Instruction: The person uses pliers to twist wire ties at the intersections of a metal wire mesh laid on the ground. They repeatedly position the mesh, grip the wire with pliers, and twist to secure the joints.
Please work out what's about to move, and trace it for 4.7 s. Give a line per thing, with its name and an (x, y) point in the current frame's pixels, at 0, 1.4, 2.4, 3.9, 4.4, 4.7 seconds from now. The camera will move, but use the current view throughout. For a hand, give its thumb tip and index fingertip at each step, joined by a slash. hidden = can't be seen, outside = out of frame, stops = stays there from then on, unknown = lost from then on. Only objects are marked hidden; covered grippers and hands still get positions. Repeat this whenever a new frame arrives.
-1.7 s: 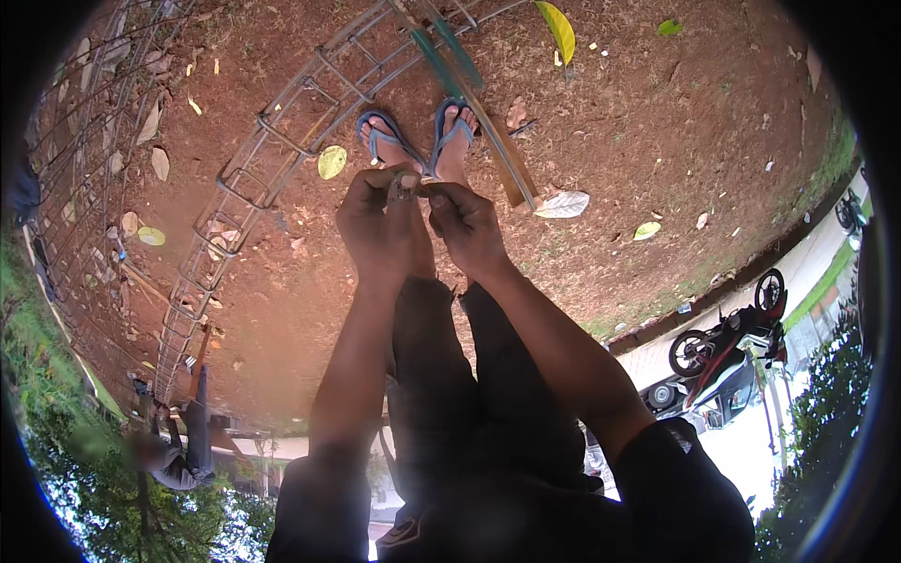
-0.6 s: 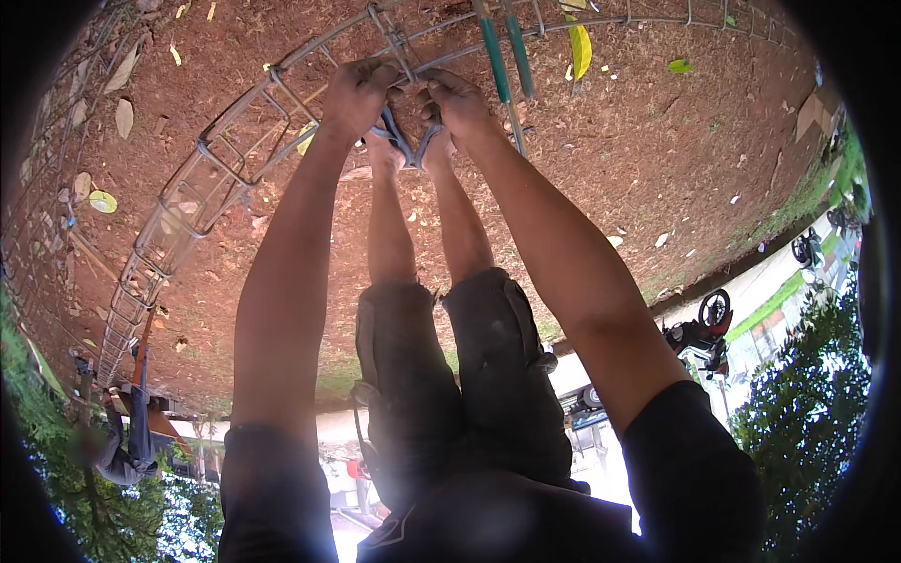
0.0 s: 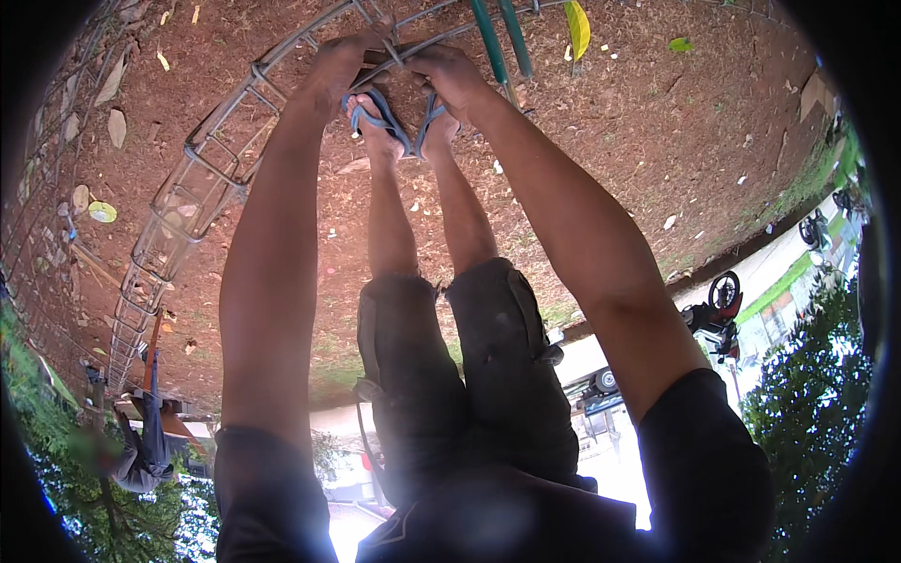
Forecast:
left hand: (386, 31)/(392, 50) (395, 79)/(386, 55) (394, 51)/(391, 68) (378, 40)/(380, 50) (370, 26)/(371, 37) (351, 34)/(358, 42)

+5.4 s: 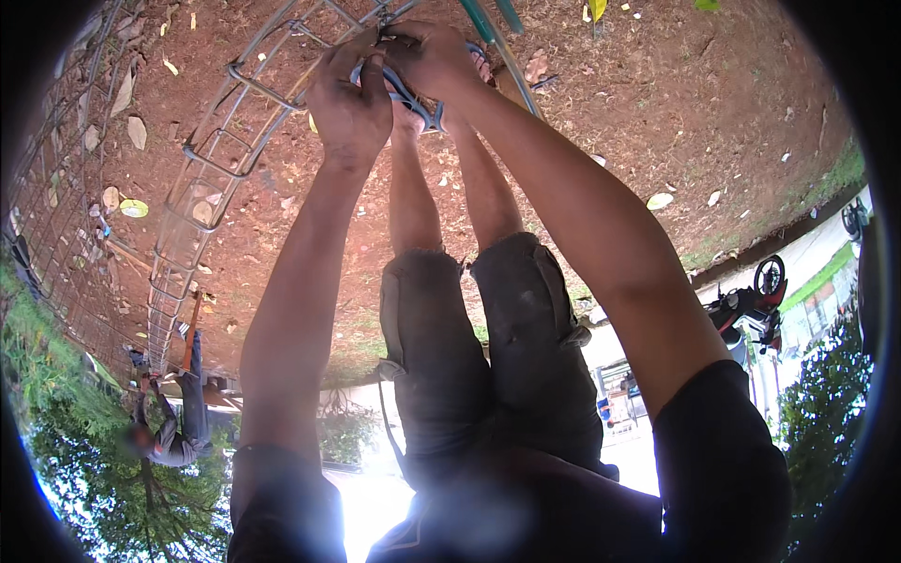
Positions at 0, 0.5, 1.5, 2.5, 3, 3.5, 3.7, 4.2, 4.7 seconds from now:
green-handled pliers: (489, 8) (489, 8) (489, 8) outside (453, 29) (462, 45) (466, 63) (474, 88) (446, 111)
left hand: (373, 59)/(372, 34) (375, 51)/(378, 36) (382, 38)/(413, 16) (420, 166)/(440, 157) (430, 67)/(466, 85) (443, 62)/(476, 70) (469, 65)/(498, 92) (486, 79)/(493, 115) (472, 90)/(469, 119)
right hand: (386, 48)/(387, 40) (392, 54)/(393, 52) (357, 49)/(351, 57) (479, 40)/(475, 29) (494, 64)/(531, 62) (476, 85)/(509, 81) (486, 111)/(510, 100) (488, 160)/(489, 153) (473, 161)/(433, 171)

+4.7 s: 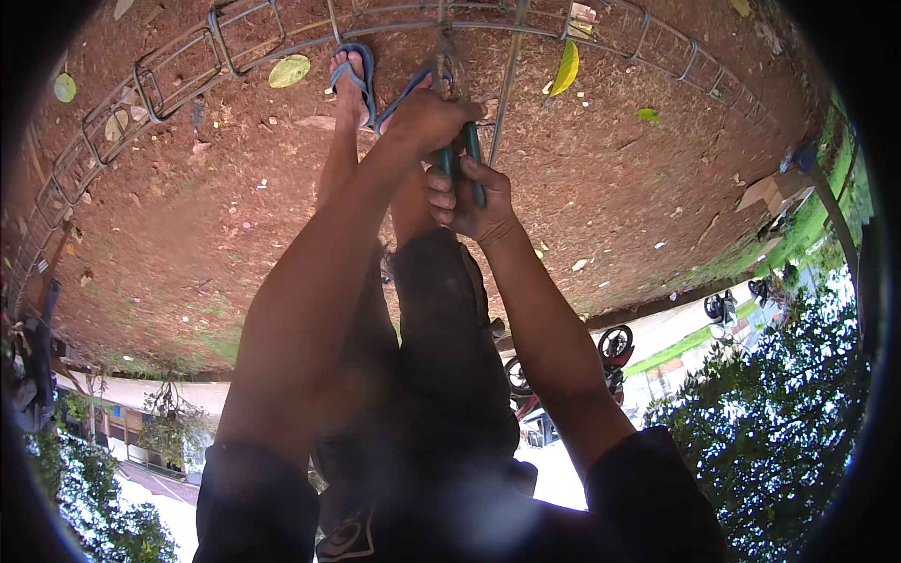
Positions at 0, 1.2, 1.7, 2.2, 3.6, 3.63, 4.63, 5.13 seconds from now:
green-handled pliers: (453, 113) (428, 114) (423, 107) (418, 98) (432, 108) (430, 111) (434, 115) (422, 109)
left hand: (484, 107)/(456, 127) (410, 89)/(439, 135) (444, 121)/(435, 120) (439, 98)/(427, 95) (472, 122)/(457, 129) (473, 121)/(459, 128) (471, 110)/(459, 114) (459, 114)/(447, 115)
right hand: (470, 156)/(429, 152) (474, 156)/(424, 150) (413, 161)/(425, 148) (403, 104)/(410, 82) (447, 192)/(418, 190) (437, 192)/(421, 181) (417, 176)/(427, 168) (409, 177)/(431, 156)

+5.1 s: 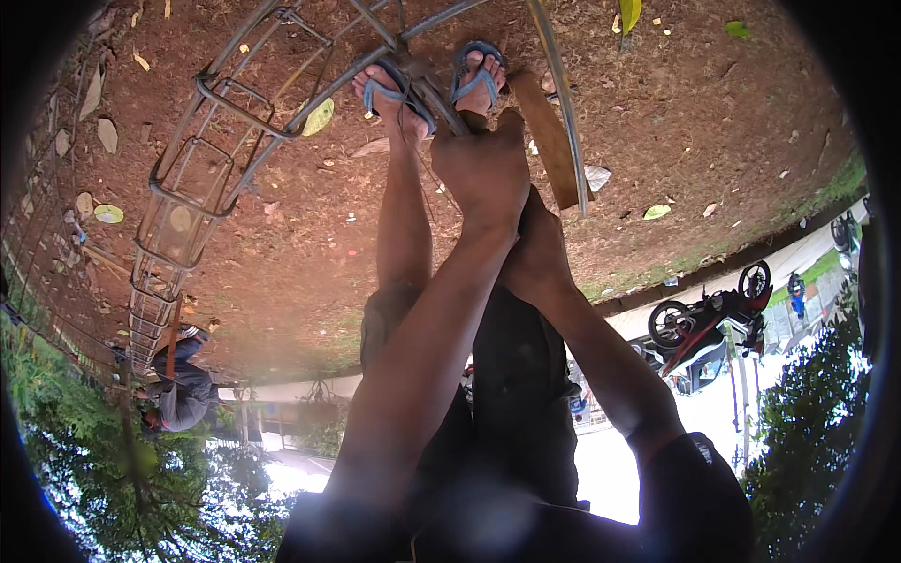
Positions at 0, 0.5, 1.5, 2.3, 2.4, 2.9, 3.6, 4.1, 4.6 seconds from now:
green-handled pliers: (460, 138) (457, 146) (468, 155) (458, 148) (471, 144) (522, 176) (564, 18) outside outside
thin tie wire: hidden hidden (381, 153) (412, 128) (399, 154) (454, 192) (363, 119) (388, 121) (414, 147)
left hand: (510, 134)/(495, 139) (507, 130)/(485, 135) (318, 155)/(343, 141) (396, 101)/(418, 111) (389, 97)/(399, 109) (412, 93)/(447, 101) (365, 116)/(382, 117) (359, 110)/(372, 119) (399, 156)/(397, 159)
right hand: (476, 234)/(497, 195) (476, 269)/(451, 231) (490, 240)/(473, 180) (486, 231)/(461, 209) (506, 221)/(479, 202) (548, 249)/(526, 229) (564, 84)/(597, 63) (432, 121)/(434, 89) (431, 145)/(443, 151)

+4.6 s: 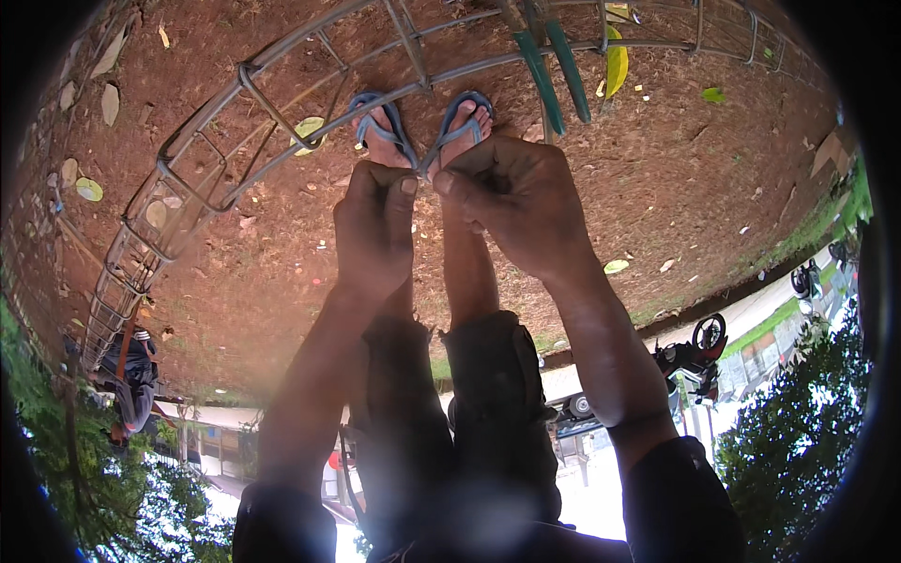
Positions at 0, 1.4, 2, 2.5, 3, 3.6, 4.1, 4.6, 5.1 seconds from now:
thin tie wire: (424, 176) (471, 245) (504, 308) (457, 364) (349, 452) outside hidden hidden hidden
left hand: (407, 183)/(403, 186) (447, 247)/(447, 255) (457, 337)/(452, 337) (416, 391)/(412, 387) (327, 454)/(327, 446) outside outside outside (337, 558)/(338, 553)
right hand: (443, 176)/(451, 183) (464, 199)/(461, 252) (546, 280)/(556, 290) (482, 365)/(468, 399) (353, 468)/(398, 453) outside unknown

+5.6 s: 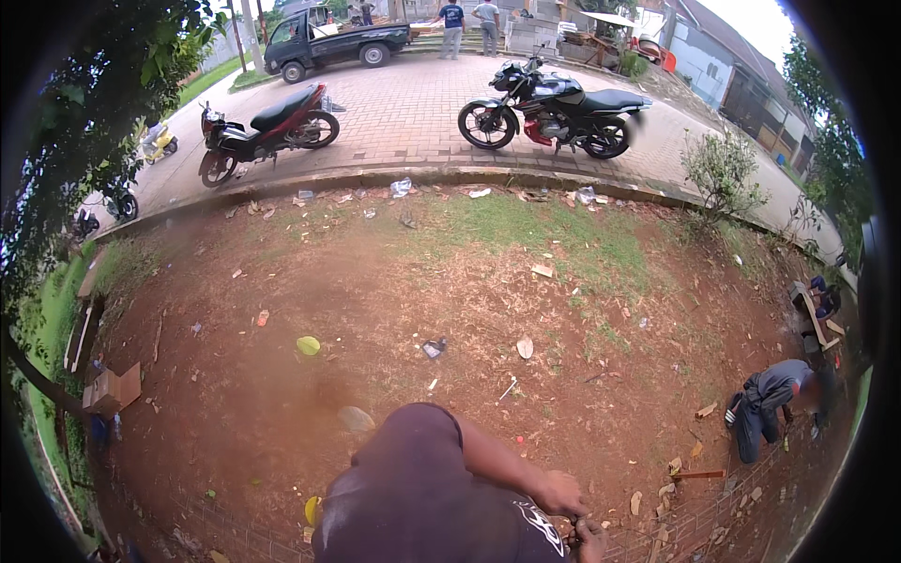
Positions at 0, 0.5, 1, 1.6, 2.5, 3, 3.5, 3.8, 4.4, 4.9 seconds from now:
thin tie wire: hidden (594, 531) (618, 531) (688, 494) (691, 502) hidden hidden hidden hidden hidden
left hand: (569, 519)/(572, 511) (590, 538)/(582, 538) (611, 526)/(611, 522) (688, 481)/(681, 483) (697, 502)/(688, 501) outside outside outside outside outside
right hand: (581, 515)/(573, 520) (595, 548)/(602, 543) (617, 538)/(616, 538) (684, 511)/(679, 503) (684, 505)/(681, 496) outside outside outside outside outside

